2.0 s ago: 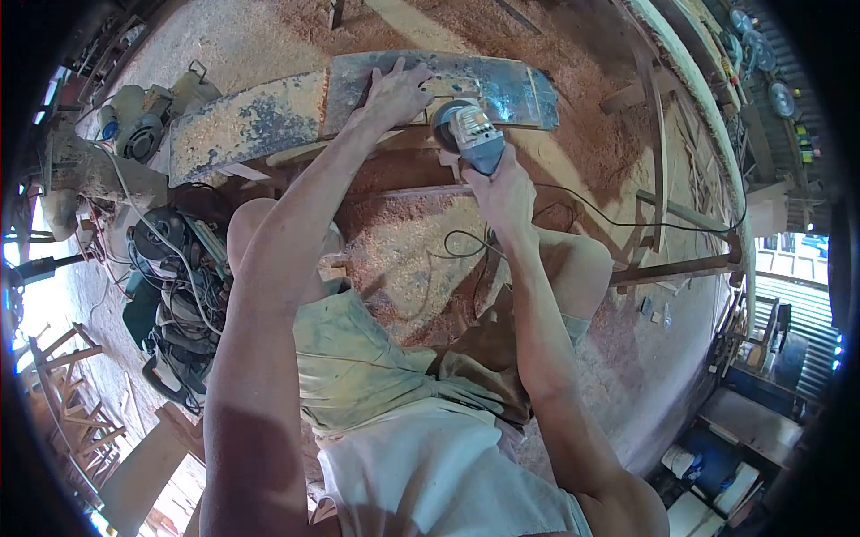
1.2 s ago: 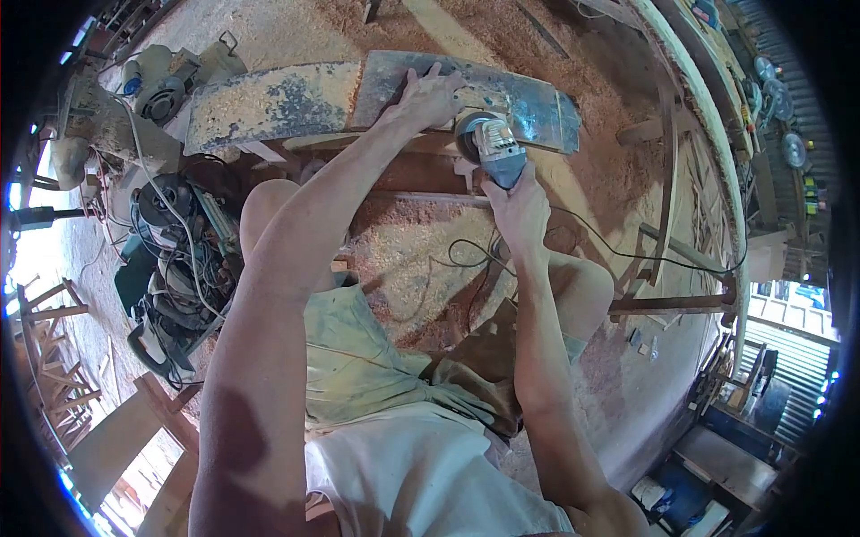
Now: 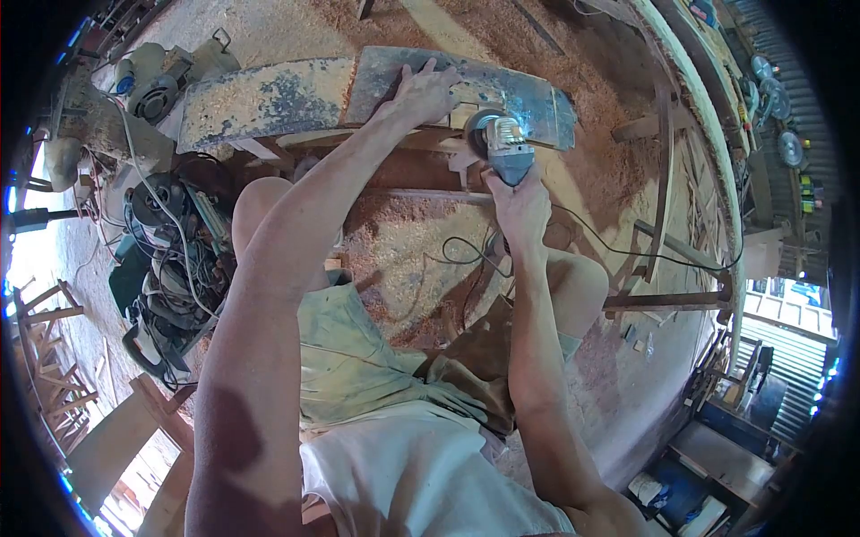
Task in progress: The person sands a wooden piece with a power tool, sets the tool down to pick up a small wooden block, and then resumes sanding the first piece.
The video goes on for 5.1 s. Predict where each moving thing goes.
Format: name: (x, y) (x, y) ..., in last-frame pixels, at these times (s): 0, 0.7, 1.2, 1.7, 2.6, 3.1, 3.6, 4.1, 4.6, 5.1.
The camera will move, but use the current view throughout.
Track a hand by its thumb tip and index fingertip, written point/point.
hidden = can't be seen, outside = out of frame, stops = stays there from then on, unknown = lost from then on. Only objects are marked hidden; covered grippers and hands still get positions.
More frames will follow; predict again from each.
angle grinder with sanding disc: (511, 157) (602, 182) (592, 183) (580, 179) (508, 166) (500, 160) (514, 161) (523, 159) (509, 159) (498, 160)
left hand: (457, 103)/(454, 79) (468, 132)/(481, 94) (464, 127)/(483, 114) (458, 131)/(472, 104) (453, 106)/(455, 78) stops
right hand: (491, 176)/(519, 170) (586, 177)/(583, 179) (579, 184)/(581, 185) (561, 183)/(565, 181) (491, 186)/(519, 177) (486, 185)/(515, 173) (495, 181)/(524, 173) (504, 178)/(534, 171) (489, 178)/(518, 173) (483, 182)/(511, 175)

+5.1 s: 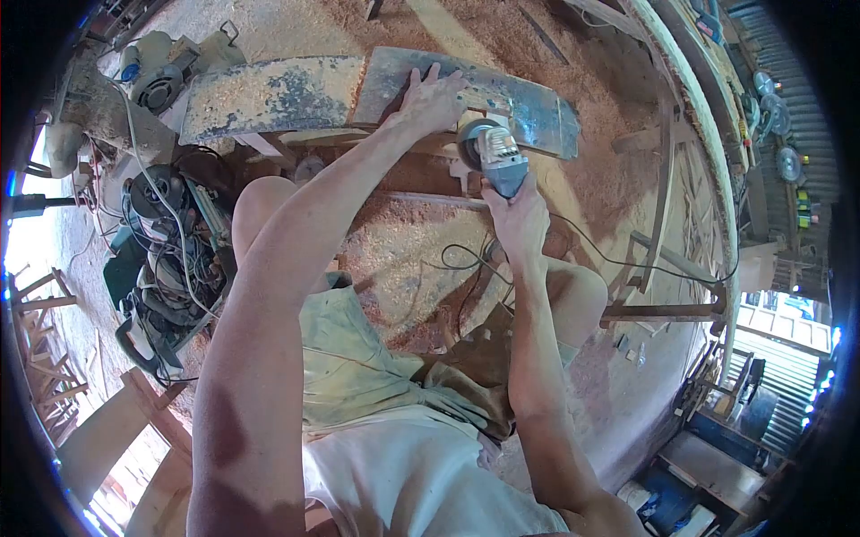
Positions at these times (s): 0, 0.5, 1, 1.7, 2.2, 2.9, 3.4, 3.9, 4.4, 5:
angle grinder with sanding disc: (504, 168) (520, 170) (501, 172) (519, 167) (511, 165) (498, 168) (502, 164) (601, 190) (597, 194) (579, 190)
left hand: (463, 107)/(462, 82) (464, 108)/(461, 83) (461, 107)/(462, 82) (463, 108)/(460, 82) (461, 105)/(462, 84) (461, 110)/(461, 84) (460, 109)/(460, 84) (482, 117)/(481, 82) (462, 132)/(480, 118) (461, 136)/(471, 122)
right hand: (488, 189)/(516, 182) (502, 190)/(529, 185) (488, 196)/(515, 182) (499, 186)/(527, 181) (491, 182)/(519, 180) (482, 192)/(514, 175) (487, 187)/(519, 174) (580, 190)/(584, 192) (582, 200)/(589, 202) (560, 194)/(570, 195)

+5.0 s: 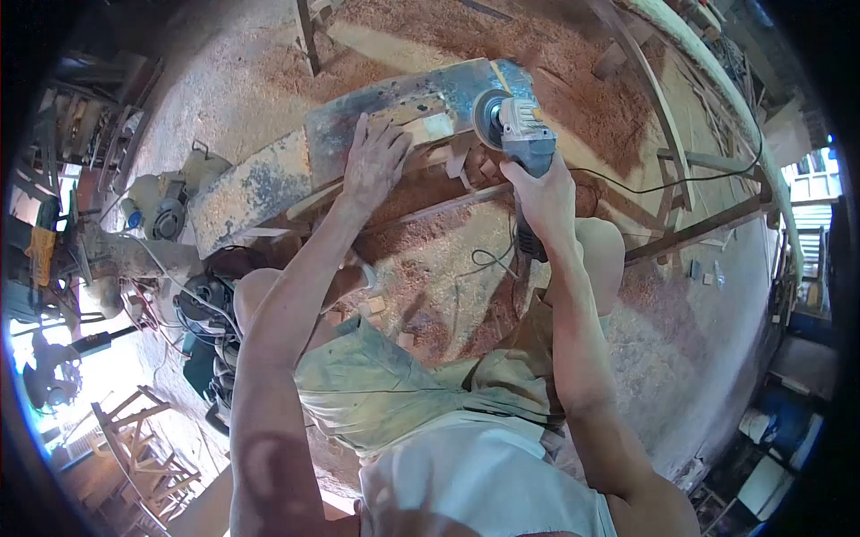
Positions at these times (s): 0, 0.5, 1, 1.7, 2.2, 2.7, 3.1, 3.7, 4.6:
angle grinder with sanding disc: (531, 148) (505, 156) (462, 161) (465, 155) (458, 159) (462, 160) (466, 158) (466, 156) (491, 150)
left hand: (405, 153)/(407, 137) (406, 151)/(407, 138) (400, 128)/(394, 102) stops
right hand: (507, 163)/(529, 156) (486, 178)/(513, 166) (453, 189)/(482, 168) (456, 184)/(485, 165) (450, 188)/(476, 167) (450, 187)/(479, 169) (454, 184)/(480, 168) (455, 184)/(482, 164) (474, 175)/(505, 161)

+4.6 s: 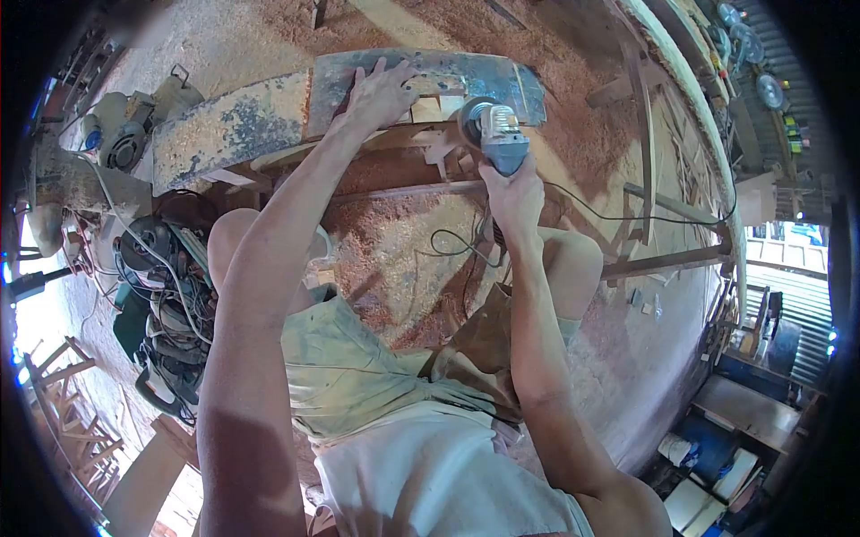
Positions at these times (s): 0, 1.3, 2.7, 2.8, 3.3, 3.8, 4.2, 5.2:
angle grinder with sanding disc: (505, 146) (607, 165) (557, 155) (557, 152) (557, 154) (578, 165) (587, 165) (484, 155)
small tan wooden block: hidden hidden hidden hidden (252, 262) (320, 134) (421, 114) (423, 105)
left hand: (414, 98)/(411, 71) (416, 127)/(434, 98) (288, 298)/(268, 293) (290, 290)/(271, 282) (234, 271)/(256, 250) (300, 135)/(335, 123) (422, 127)/(421, 105) (413, 99)/(404, 73)
right hand: (484, 165)/(513, 160) (592, 161)/(590, 160) (544, 145)/(547, 145) (550, 139)/(547, 139) (545, 140)/(547, 145) (565, 163)/(563, 167) (570, 166)/(564, 170) (472, 183)/(500, 167)

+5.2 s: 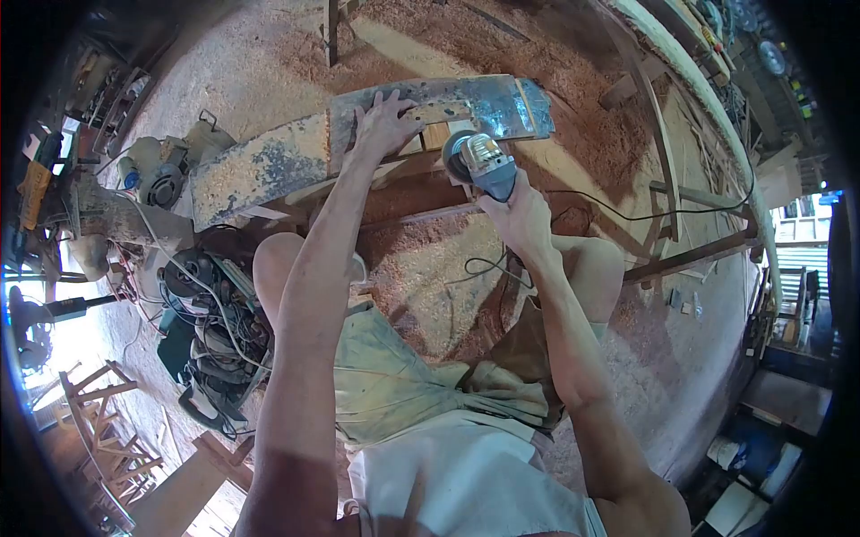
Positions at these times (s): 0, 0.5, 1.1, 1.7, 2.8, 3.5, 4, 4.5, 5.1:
angle grinder with sanding disc: (493, 172) (475, 165) (465, 163) (475, 160) (471, 166) (475, 160) (481, 158) (469, 165) (478, 162)
right hand: (484, 199)/(510, 181) (470, 195)/(496, 175) (460, 195)/(486, 174) (467, 190)/(495, 171) (465, 194)/(489, 173) (467, 190)/(493, 169) (470, 183)/(498, 169) (465, 196)/(489, 172) (472, 190)/(497, 172)

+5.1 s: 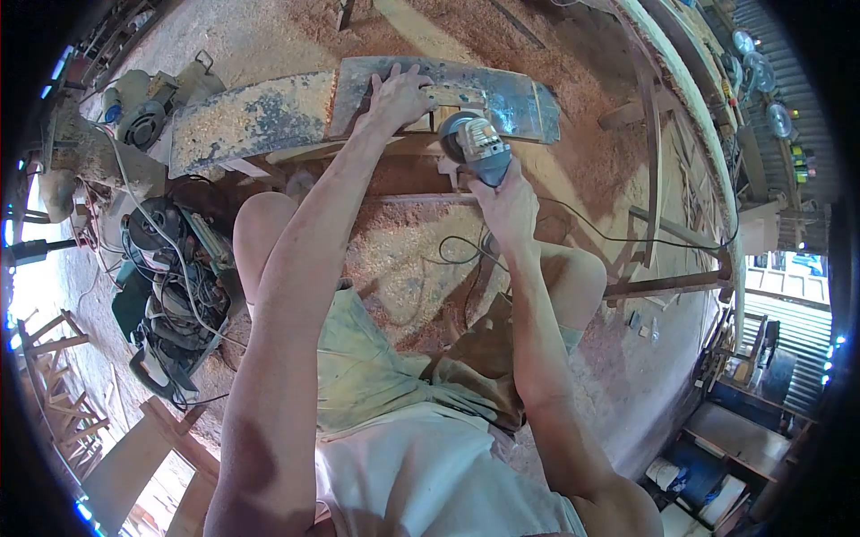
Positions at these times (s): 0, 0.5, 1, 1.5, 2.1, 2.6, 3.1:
angle grinder with sanding disc: (486, 156) (479, 156) (487, 154) (484, 156) (478, 155) (481, 154) (597, 178)
left hand: (435, 106)/(429, 83) (435, 107)/(426, 83) (435, 108)/(427, 83) (431, 107)/(426, 82) (432, 108)/(427, 83) (429, 107)/(425, 83) (447, 145)/(469, 100)
right hand: (475, 182)/(503, 169) (467, 186)/(497, 166) (473, 180)/(503, 165) (470, 179)/(501, 167) (465, 186)/(497, 166) (467, 183)/(499, 166) (581, 172)/(581, 174)

